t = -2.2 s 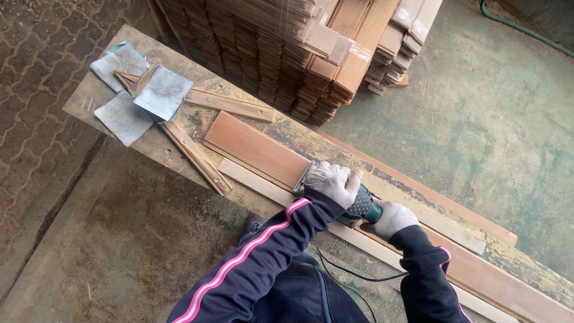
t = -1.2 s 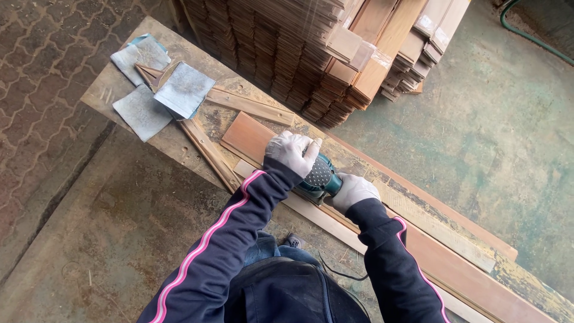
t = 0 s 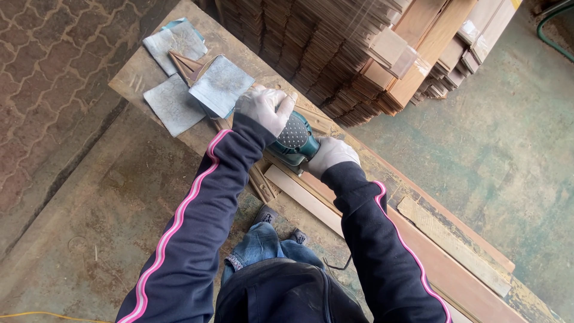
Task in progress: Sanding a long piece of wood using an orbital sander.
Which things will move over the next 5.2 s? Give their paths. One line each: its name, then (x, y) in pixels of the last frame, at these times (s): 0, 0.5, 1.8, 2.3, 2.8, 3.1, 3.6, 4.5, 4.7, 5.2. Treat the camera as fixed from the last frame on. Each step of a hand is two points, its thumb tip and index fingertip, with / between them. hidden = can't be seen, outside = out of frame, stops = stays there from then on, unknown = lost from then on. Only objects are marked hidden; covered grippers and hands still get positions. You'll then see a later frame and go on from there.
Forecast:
teal orbital sander: (291, 136) (300, 141) (443, 241) (455, 256) (446, 247) (438, 241) (420, 229) (392, 207) (378, 201) (353, 180)
left hand: (293, 97)/(282, 107) (305, 102)/(292, 112) (477, 219)/(451, 213) (483, 238)/(461, 230) (469, 229)/(446, 219) (463, 223)/(439, 215) (439, 208)/(417, 203) (404, 181)/(390, 180) (391, 172)/(378, 172) (363, 148)/(350, 151)
right hand: (300, 167)/(314, 157) (310, 173)/(324, 163) (436, 268)/(447, 262) (448, 283)/(455, 272) (439, 274)/(446, 262) (434, 269)/(440, 257) (419, 257)/(425, 243) (393, 237)/(398, 220) (382, 229)/(387, 212) (360, 211)/(366, 192)

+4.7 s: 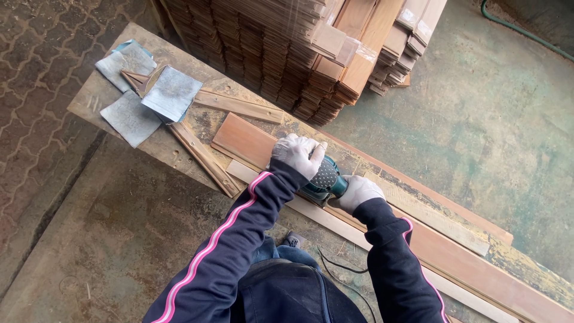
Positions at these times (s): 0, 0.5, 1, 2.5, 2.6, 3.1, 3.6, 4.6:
teal orbital sander: (321, 178) (294, 162) (271, 146) (224, 125) (229, 124) (218, 124) (243, 133) (296, 156)
left hand: (323, 147)/(314, 150) (293, 130)/(285, 136) (269, 111)/(263, 118) (215, 89)/(212, 100) (218, 89)/(218, 95) (209, 89)/(209, 98) (236, 95)/(233, 105) (300, 119)/(291, 127)
right hand: (330, 204)/(335, 188) (304, 190)/(310, 172) (281, 173)/(293, 163) (238, 151)/(254, 143) (242, 152)/(258, 144) (230, 150)/(247, 142) (253, 161)/(266, 151) (304, 182)/(315, 174)

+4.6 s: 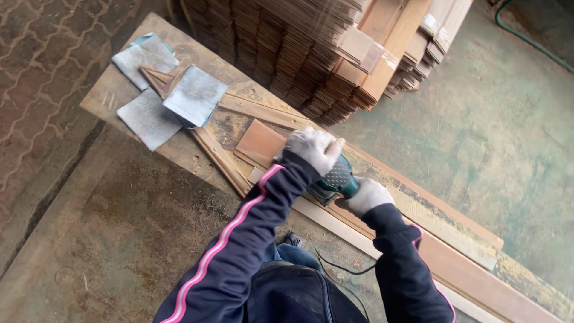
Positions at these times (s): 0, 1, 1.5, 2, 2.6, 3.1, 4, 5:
teal orbital sander: (332, 176) (302, 167) (366, 210) (420, 254) (461, 274) (501, 297) outside (471, 281)
left hand: (342, 141)/(329, 147) (303, 133)/(301, 135) (376, 177)/(368, 179) (436, 227)/(423, 224) (482, 254)/(462, 249) (514, 271)/(492, 266) outside/(550, 310) (493, 262)/(476, 258)
right hand: (338, 202)/(347, 193) (322, 203)/(322, 201) (377, 244)/(375, 238) (434, 284)/(428, 277) (469, 306)/(463, 295) outside/(506, 318) outside (474, 299)/(475, 285)

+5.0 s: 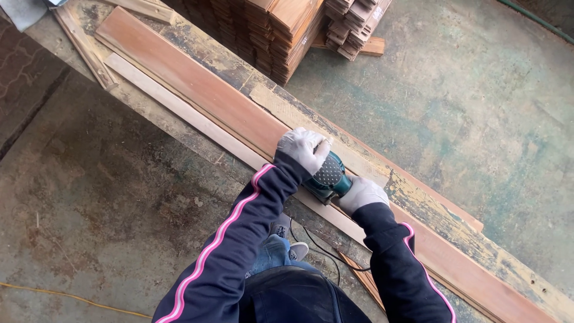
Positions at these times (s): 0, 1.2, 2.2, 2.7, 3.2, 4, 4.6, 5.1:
teal orbital sander: (325, 174) (446, 256) (546, 293) (532, 274) (498, 259) (440, 230) (406, 214) (447, 231)
left hand: (331, 142)/(323, 144) (467, 229)/(447, 227) outside/(543, 273) (553, 298)/(519, 255) (528, 274)/(495, 239) (454, 211)/(439, 204) (410, 186)/(401, 181) (457, 205)/(446, 201)
right hand: (333, 197)/(345, 189) (447, 280)/(456, 266) (545, 317)/(552, 308) (535, 302)/(535, 288) (503, 286)/(505, 271) (446, 255)/(452, 247) (415, 244)/(424, 230) (451, 259)/(458, 251)

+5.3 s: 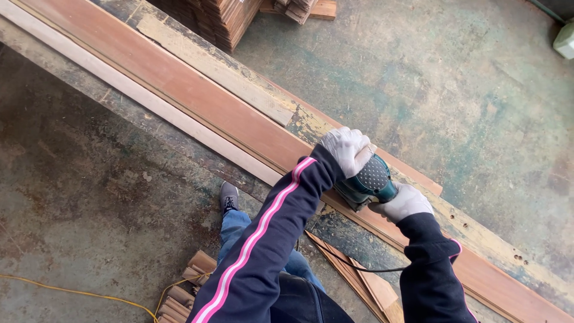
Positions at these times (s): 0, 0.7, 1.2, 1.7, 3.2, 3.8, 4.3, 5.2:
teal orbital sander: (368, 178) (428, 221) (398, 215) (362, 202) (384, 211) (423, 239) (409, 217) (352, 173)
left hand: (373, 149)/(368, 147) (438, 199)/(429, 193) (407, 195)/(404, 183) (367, 179)/(364, 173) (399, 179)/(379, 182) (447, 214)/(420, 211) (430, 187)/(405, 187) (362, 138)/(343, 143)
right hand: (369, 206)/(381, 203) (424, 249)/(435, 243) (396, 242)/(408, 233) (363, 228)/(374, 216) (385, 237)/(396, 226) (421, 266)/(429, 258) (411, 244)/(420, 235) (362, 200)/(373, 193)

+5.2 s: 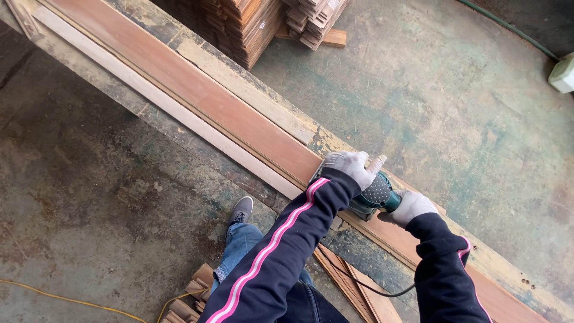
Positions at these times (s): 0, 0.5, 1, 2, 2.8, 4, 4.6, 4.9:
teal orbital sander: (371, 191) (331, 167) (317, 157) (463, 244) (446, 232) (295, 147) (380, 191) (429, 220)
left hand: (383, 158)/(363, 163) (342, 134)/(325, 145) (327, 124)/(312, 131) (501, 219)/(470, 212) (481, 207)/(450, 205) (300, 116)/(295, 121) (397, 164)/(383, 166) (460, 195)/(440, 195)
right hand: (380, 218)/(390, 211) (343, 193)/(351, 185) (338, 183)/(338, 178) (452, 269)/(462, 269) (437, 259)/(449, 259) (315, 175)/(314, 171) (383, 216)/(388, 215) (424, 242)/(433, 240)

